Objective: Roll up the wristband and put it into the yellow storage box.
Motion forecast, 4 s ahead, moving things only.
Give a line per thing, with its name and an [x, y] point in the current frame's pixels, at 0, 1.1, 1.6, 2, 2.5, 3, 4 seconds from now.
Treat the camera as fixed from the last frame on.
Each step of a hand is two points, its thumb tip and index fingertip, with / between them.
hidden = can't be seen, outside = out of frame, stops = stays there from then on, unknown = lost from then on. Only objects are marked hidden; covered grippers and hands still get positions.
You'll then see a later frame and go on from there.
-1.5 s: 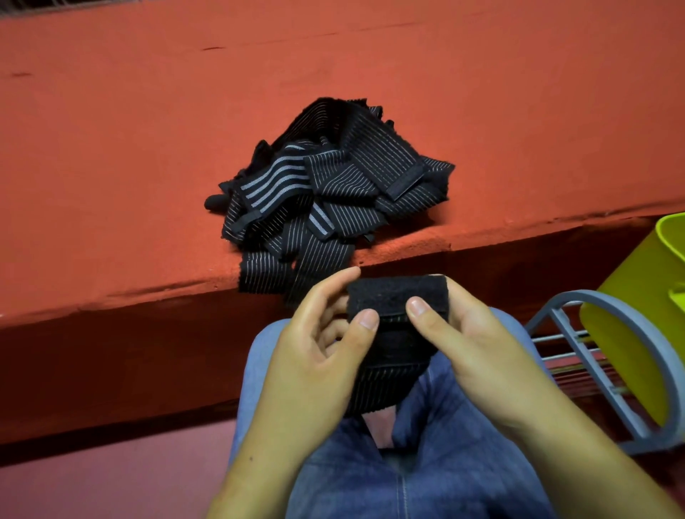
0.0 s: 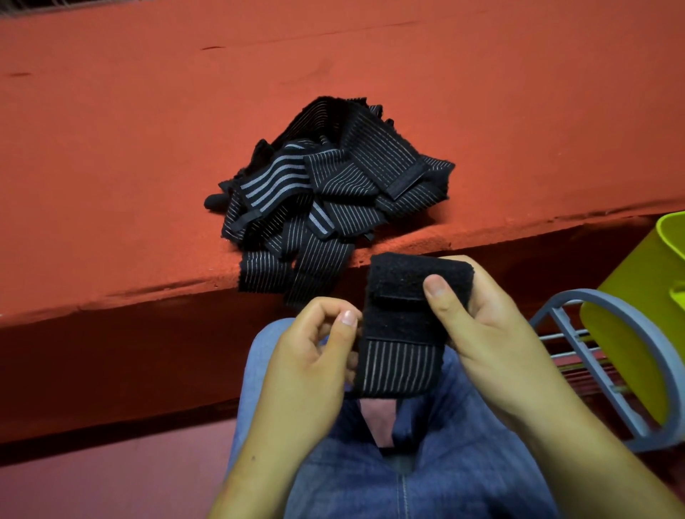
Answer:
black pinstriped wristband: [412, 310] [425, 299] [430, 298] [426, 310] [426, 295] [411, 320] [401, 321]
left hand: [349, 312]/[362, 323] [387, 367]/[392, 360] [368, 359]/[370, 359] [345, 340]/[357, 335] [328, 332]/[352, 319] [377, 311]/[394, 293] [387, 320]/[380, 279]
right hand: [428, 275]/[412, 277] [460, 257]/[428, 249] [467, 260]/[434, 248] [458, 263]/[424, 259] [460, 257]/[427, 255] [428, 275]/[405, 277] [409, 301]/[397, 302]

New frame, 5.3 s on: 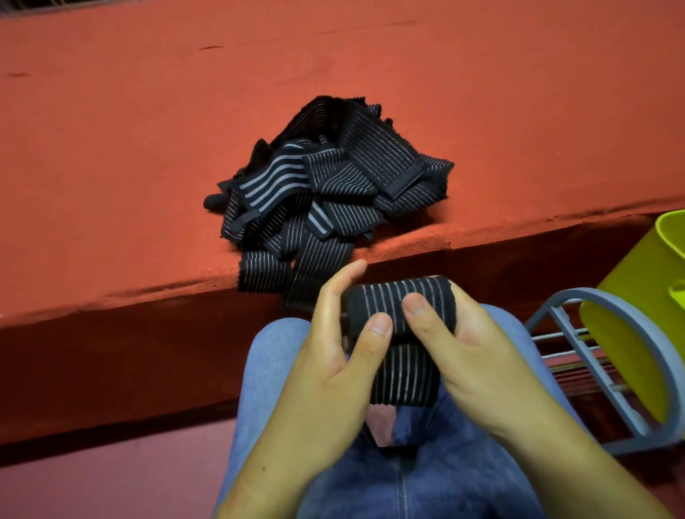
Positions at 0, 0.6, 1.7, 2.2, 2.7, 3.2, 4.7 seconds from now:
black pinstriped wristband: [400, 321] [399, 322] [395, 322] [398, 321] [402, 319] [410, 308] [401, 318]
left hand: [390, 311]/[375, 264] [377, 322]/[374, 279] [390, 314]/[362, 256] [378, 322]/[371, 276] [377, 336]/[378, 284] [389, 343]/[378, 290] [371, 301]/[383, 305]
right hand: [409, 300]/[390, 304] [418, 296]/[381, 307] [400, 305]/[376, 306] [413, 304]/[383, 300] [415, 299]/[395, 305] [432, 290]/[405, 287] [406, 332]/[395, 297]

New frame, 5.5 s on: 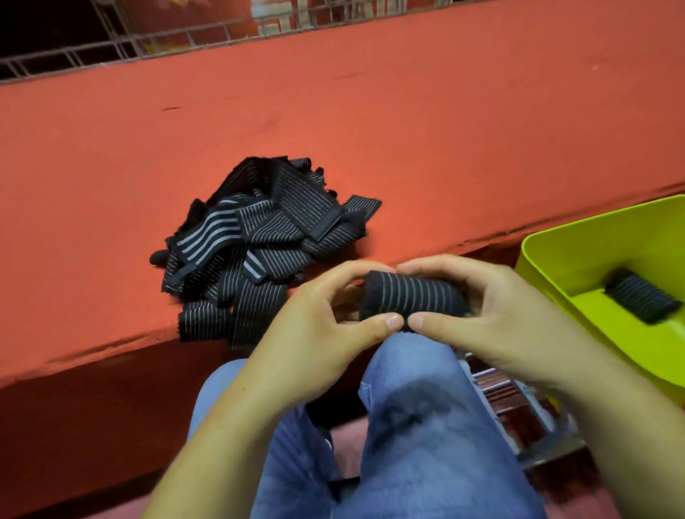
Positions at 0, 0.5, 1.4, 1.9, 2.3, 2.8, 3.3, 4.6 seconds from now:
black pinstriped wristband: [413, 299] [554, 268] [619, 287] [613, 295] [618, 295] [615, 299] [615, 299] hidden
black pinstriped wristband: [285, 227] [285, 227] [285, 227] [285, 227] [285, 227] [285, 227] [285, 227] [321, 206]
left hand: [395, 321]/[397, 278] [541, 275]/[555, 226] [535, 256]/[568, 240] [537, 258]/[565, 241] [544, 255]/[566, 240] [510, 251]/[526, 232] [336, 261]/[341, 237] [238, 240]/[237, 248]
right hand: [411, 322]/[397, 278] [571, 275]/[545, 258] [622, 289]/[640, 283] [619, 301]/[635, 290] [603, 298]/[644, 293] [571, 224]/[582, 234] [367, 238]/[373, 238] [393, 175]/[382, 158]

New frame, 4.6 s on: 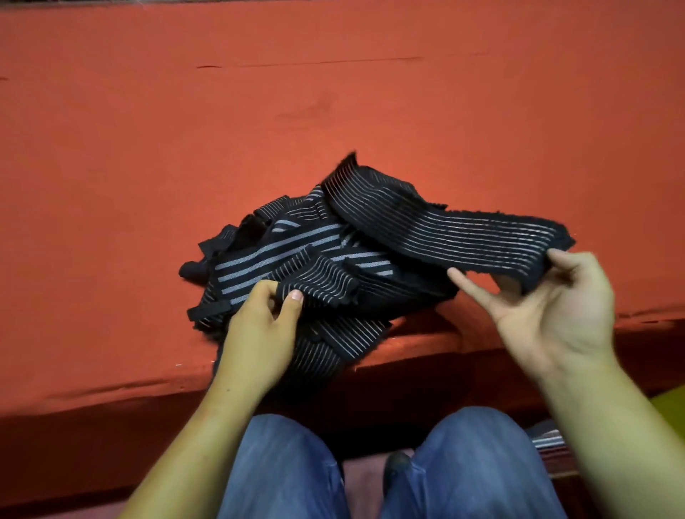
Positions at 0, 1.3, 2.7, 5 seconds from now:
black pinstriped wristband: [401, 251] [280, 291] [429, 325] [500, 440]
left hand: [297, 289]/[293, 299] [188, 240]/[197, 246] [404, 306]/[411, 241] [387, 320]/[388, 299]
right hand: [537, 252]/[527, 226] [457, 297]/[444, 291] [434, 334]/[426, 323] [483, 363]/[449, 359]

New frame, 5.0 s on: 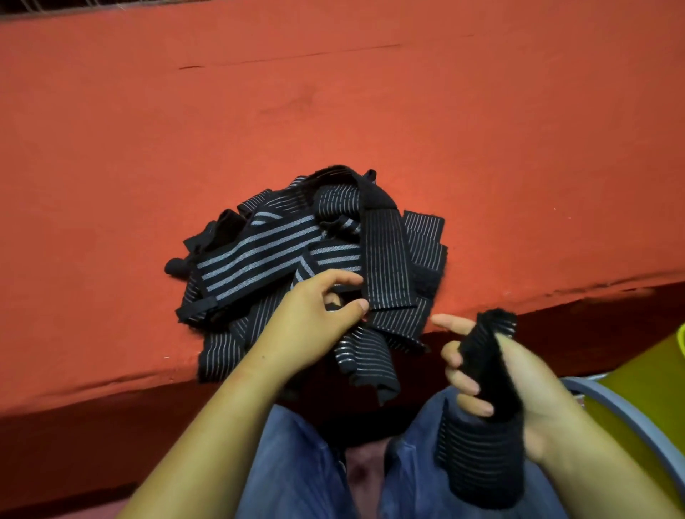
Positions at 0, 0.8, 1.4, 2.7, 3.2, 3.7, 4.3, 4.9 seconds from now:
black pinstriped wristband: [484, 412] [359, 378] [366, 426] hidden outside outside outside outside
left hand: [364, 301]/[365, 281] [291, 319]/[303, 297] [270, 348]/[278, 324] unknown
right hand: [457, 336]/[426, 334] [375, 327]/[352, 307] [404, 370]/[374, 333] unknown

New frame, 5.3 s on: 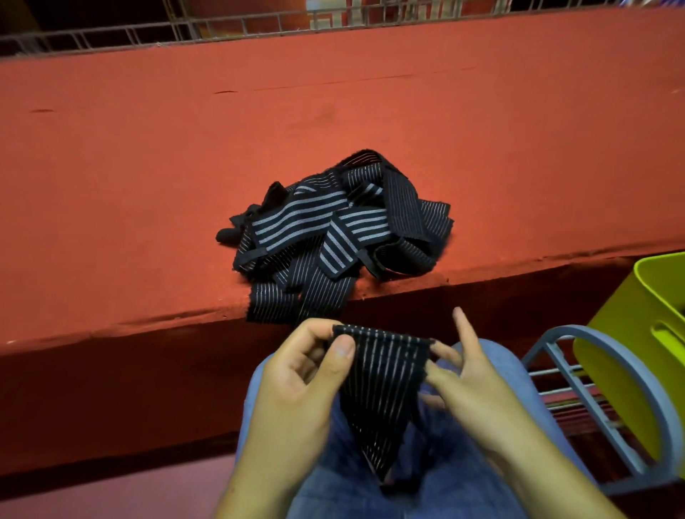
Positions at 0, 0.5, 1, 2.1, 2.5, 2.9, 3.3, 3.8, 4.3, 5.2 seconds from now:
black pinstriped wristband: [383, 385] [384, 391] [415, 381] [394, 385] [386, 388] [382, 389] [384, 385] [388, 382] [382, 367] [387, 367]
left hand: [352, 339]/[359, 341] [351, 344]/[369, 352] [373, 356]/[377, 375] [360, 341]/[367, 350] [352, 339]/[363, 341] [351, 332]/[359, 351] [354, 338]/[352, 323] [379, 348]/[380, 337] [361, 328]/[369, 323] [371, 353]/[369, 321]
right hand: [403, 356]/[448, 298] [378, 388]/[369, 339] [426, 333]/[429, 307] [396, 333]/[385, 333] [411, 340]/[373, 337] [413, 358]/[378, 343] [403, 338]/[372, 333] [397, 332]/[377, 336] [396, 343]/[377, 343] [407, 337]/[383, 332]

